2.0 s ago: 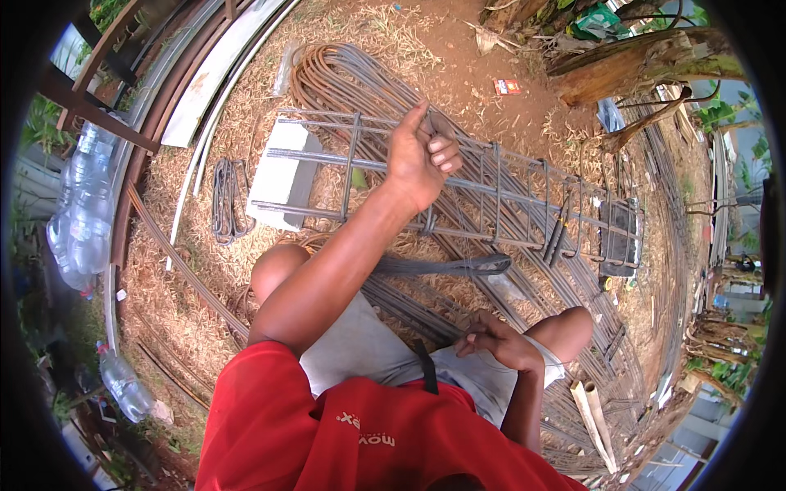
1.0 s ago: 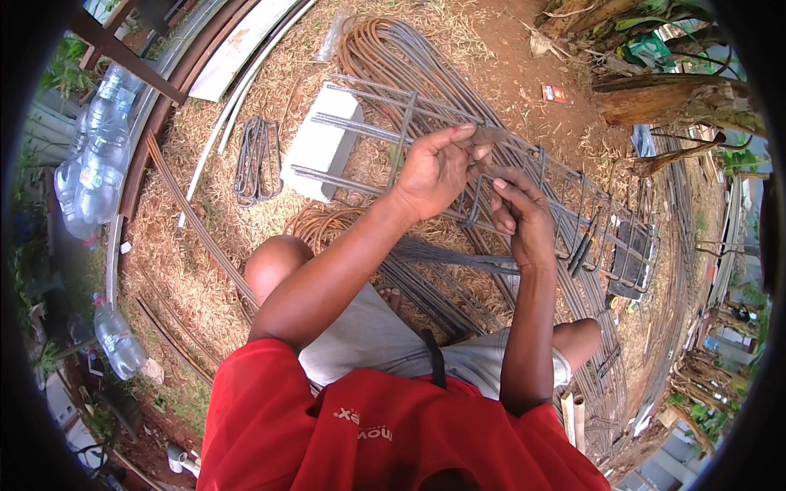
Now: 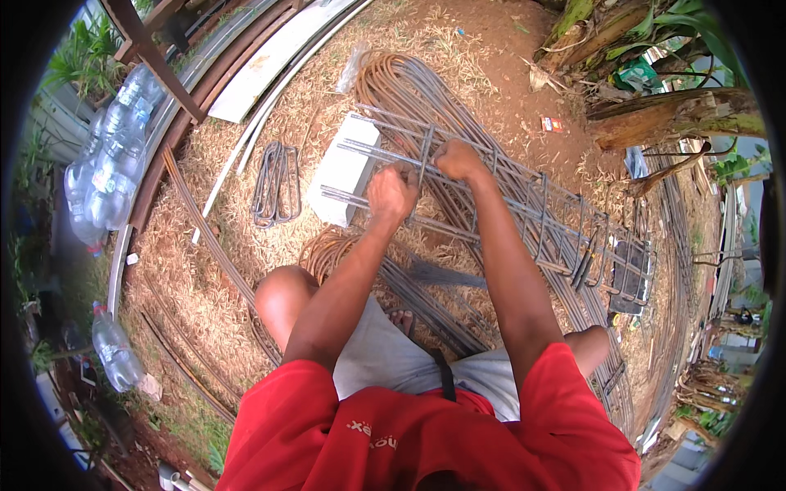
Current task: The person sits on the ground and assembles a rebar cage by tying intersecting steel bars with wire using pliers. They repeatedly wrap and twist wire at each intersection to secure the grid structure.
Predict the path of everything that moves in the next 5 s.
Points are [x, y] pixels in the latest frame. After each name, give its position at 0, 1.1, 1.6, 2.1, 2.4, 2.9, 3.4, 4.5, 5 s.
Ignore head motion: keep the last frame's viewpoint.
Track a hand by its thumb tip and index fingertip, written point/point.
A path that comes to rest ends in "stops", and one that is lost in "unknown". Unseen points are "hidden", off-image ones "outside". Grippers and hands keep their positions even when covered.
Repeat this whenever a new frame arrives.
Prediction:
black-handled pliers: [585, 258] [585, 258] [585, 258] [585, 258] [585, 258] [585, 258] [584, 264] [473, 178] [472, 165]
short piece of tie wire: [421, 163] [416, 180] [417, 164] [415, 156] [417, 152] [405, 164] [416, 170] [424, 167] [425, 164]
left hand: [412, 175]/[409, 173] [418, 170]/[413, 166] [416, 165]/[413, 164] [415, 151]/[413, 154] [408, 153]/[409, 154] [403, 165]/[395, 161] [418, 176]/[404, 163] [422, 179]/[410, 166] [423, 178]/[414, 167]
right hand: [437, 162]/[440, 162] [422, 186]/[412, 182] [419, 159]/[422, 156] [415, 166]/[418, 170] [417, 167]/[418, 173] [417, 160]/[418, 168] [577, 251]/[595, 255] [478, 180]/[477, 175] [466, 172]/[472, 173]

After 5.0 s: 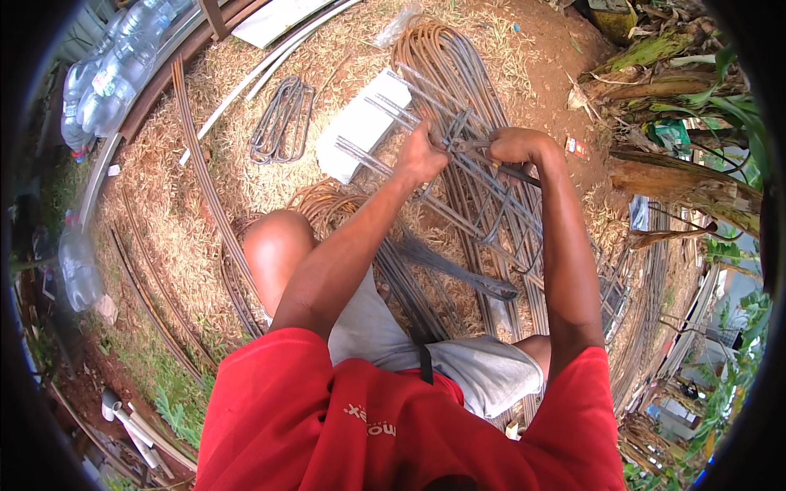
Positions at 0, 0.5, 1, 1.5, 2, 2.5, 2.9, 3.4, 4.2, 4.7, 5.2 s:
black-handled pliers: [501, 162] [500, 165] [501, 147] [492, 167] [501, 181] [517, 129] [509, 126] [525, 133] [566, 241] [529, 309] [513, 306]
left hand: [443, 157]/[438, 144] [442, 160]/[438, 144] [440, 160]/[438, 148] [448, 160]/[435, 135] [484, 174]/[492, 147] [496, 154]/[491, 137] [503, 149]/[502, 128] [529, 148]/[519, 142] [554, 264]/[558, 229] [536, 321]/[518, 306] [526, 309]/[505, 287]
right hand: [491, 166]/[495, 168] [496, 168]/[500, 146] [484, 156]/[495, 159] [469, 160]/[491, 182] [489, 168]/[489, 171] [524, 134]/[539, 139] [569, 92]/[557, 101] [595, 116]/[562, 110] [629, 229]/[609, 249] [618, 353]/[594, 369] [569, 393]/[548, 384]

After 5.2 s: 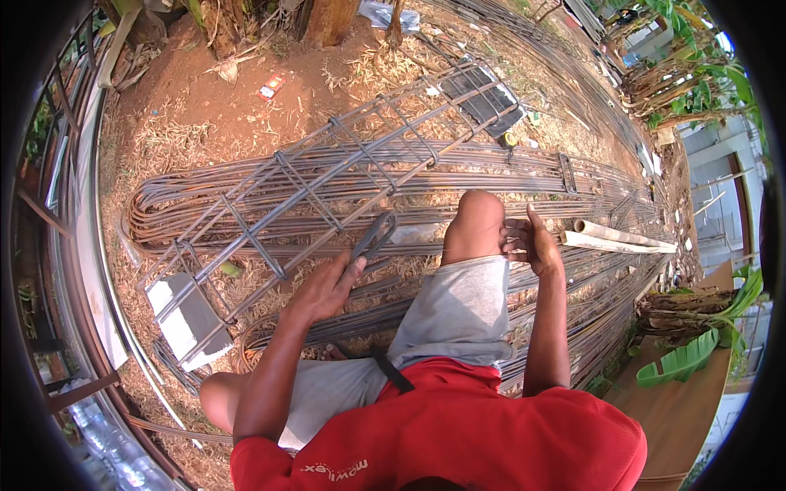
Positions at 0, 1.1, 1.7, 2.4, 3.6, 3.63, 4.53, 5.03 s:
rectangular rebar cage: [322, 190] [322, 190] [322, 190] [322, 190] [322, 190] [322, 190] [324, 172] [327, 153]
black-handled pliers: [356, 273] [377, 275] [321, 264] [273, 240] [458, 216] [462, 215] [439, 201] hidden
left hand: [363, 261]/[346, 260] [375, 304]/[371, 263] [350, 259]/[361, 238] [294, 244]/[293, 218] [322, 269]/[303, 248] [323, 265]/[304, 245] [317, 238]/[304, 241] [305, 223]/[291, 239]
right hand: [532, 205]/[506, 226] [412, 260]/[408, 255] [461, 240]/[454, 238] [415, 226]/[432, 252] [470, 223]/[456, 236] [474, 222]/[460, 235] [485, 161]/[470, 161] [450, 143]/[437, 137]

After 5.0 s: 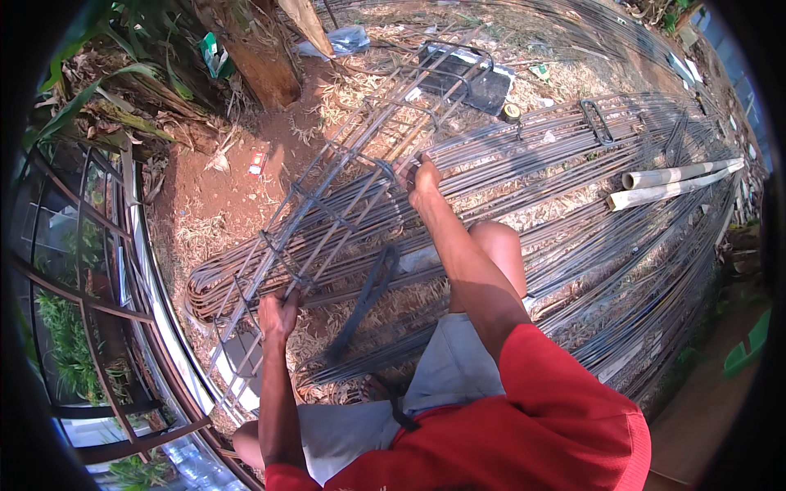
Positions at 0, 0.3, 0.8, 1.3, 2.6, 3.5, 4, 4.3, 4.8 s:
rectangular rebar cage: [332, 199] [335, 188] [340, 202] [342, 200] [344, 215] [322, 260] [319, 258] [330, 250] [335, 223]
left hand: [296, 286]/[293, 301] [266, 283]/[260, 304] [255, 287]/[250, 308] [261, 283]/[237, 264] [247, 282]/[236, 261] [270, 263]/[269, 262] [275, 257]/[263, 249] [280, 325]/[266, 328] [290, 335]/[291, 348]
right hand: [424, 154]/[411, 152] [413, 137]/[395, 136] [421, 124]/[402, 123] [404, 115]/[391, 115] [360, 138]/[352, 154] [365, 139]/[358, 140] [378, 146]/[385, 157] [389, 153]/[392, 168] [369, 160]/[375, 179]

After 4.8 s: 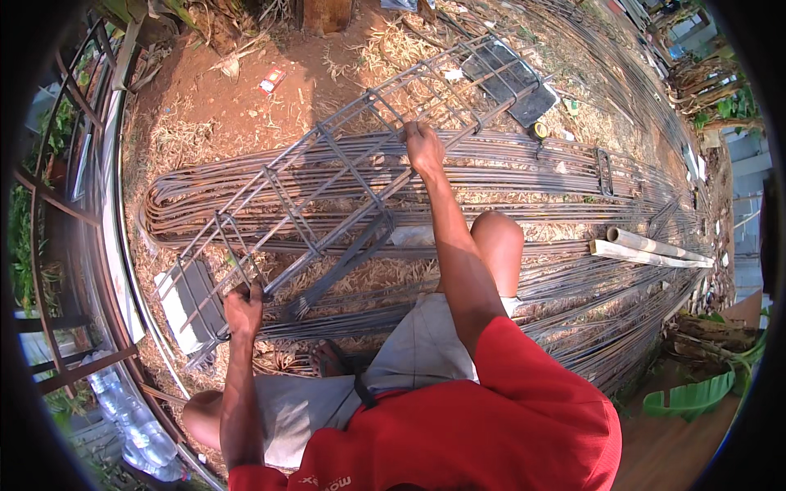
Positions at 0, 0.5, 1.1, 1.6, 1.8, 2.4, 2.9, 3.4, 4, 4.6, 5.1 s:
rectangular rebar cage: [350, 172] [340, 165] [329, 161] [336, 153] stops
short piece of tie wire: hidden hidden hidden [302, 87] [291, 91] [271, 90] [318, 125] [268, 147] [205, 181] [185, 212] [224, 213]
left hand: [258, 281]/[254, 294] [242, 271]/[236, 283] [232, 238]/[225, 247] outside outside [181, 72]/[219, 44] [165, 303]/[137, 277] [217, 408]/[193, 405] [137, 170]/[146, 141] [72, 151]/[92, 98] [151, 118]/[151, 86]
right hand: [410, 120]/[404, 142] [389, 123]/[388, 139] [401, 107]/[394, 129] [309, 168]/[310, 206] [322, 162]/[309, 196] [344, 118]/[317, 126] [381, 95]/[352, 97] [354, 98]/[331, 106] [263, 187]/[252, 205] [241, 241]/[232, 263] [249, 233]/[247, 249]

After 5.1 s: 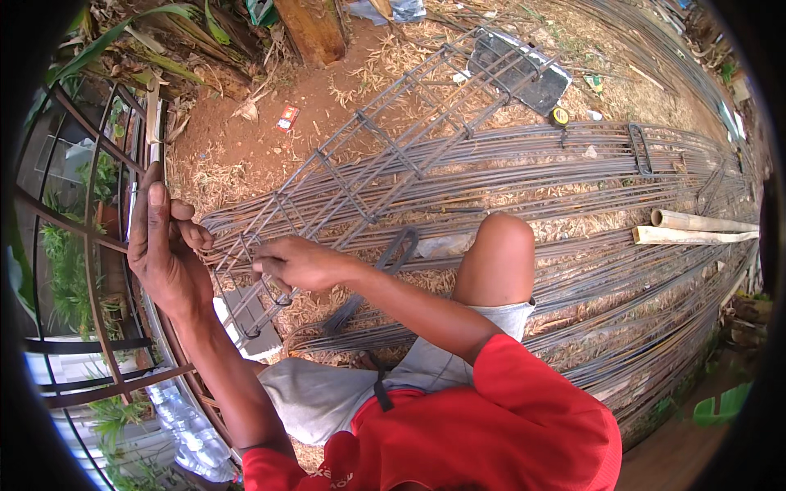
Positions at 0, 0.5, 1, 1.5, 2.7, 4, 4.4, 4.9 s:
rectangular rebar cage: [362, 172] [362, 172] [362, 172] [362, 172] [349, 190] [349, 204] [355, 197] [352, 197]
short piece of tie wire: [227, 254] [223, 244] [223, 233] [239, 194] hidden hidden hidden hidden
left hand: [157, 202]/[155, 175] [146, 211]/[147, 180] [138, 222]/[140, 190] [159, 194]/[165, 174] [207, 298]/[208, 303] [243, 303]/[240, 295] [237, 294]/[238, 283] [235, 288]/[241, 290]
right hand: [252, 266]/[256, 278] [256, 254]/[258, 255] [259, 230]/[260, 231] [291, 180]/[285, 187] [317, 217]/[324, 213] [340, 198]/[358, 196] [334, 197]/[355, 199] [306, 201]/[319, 201]

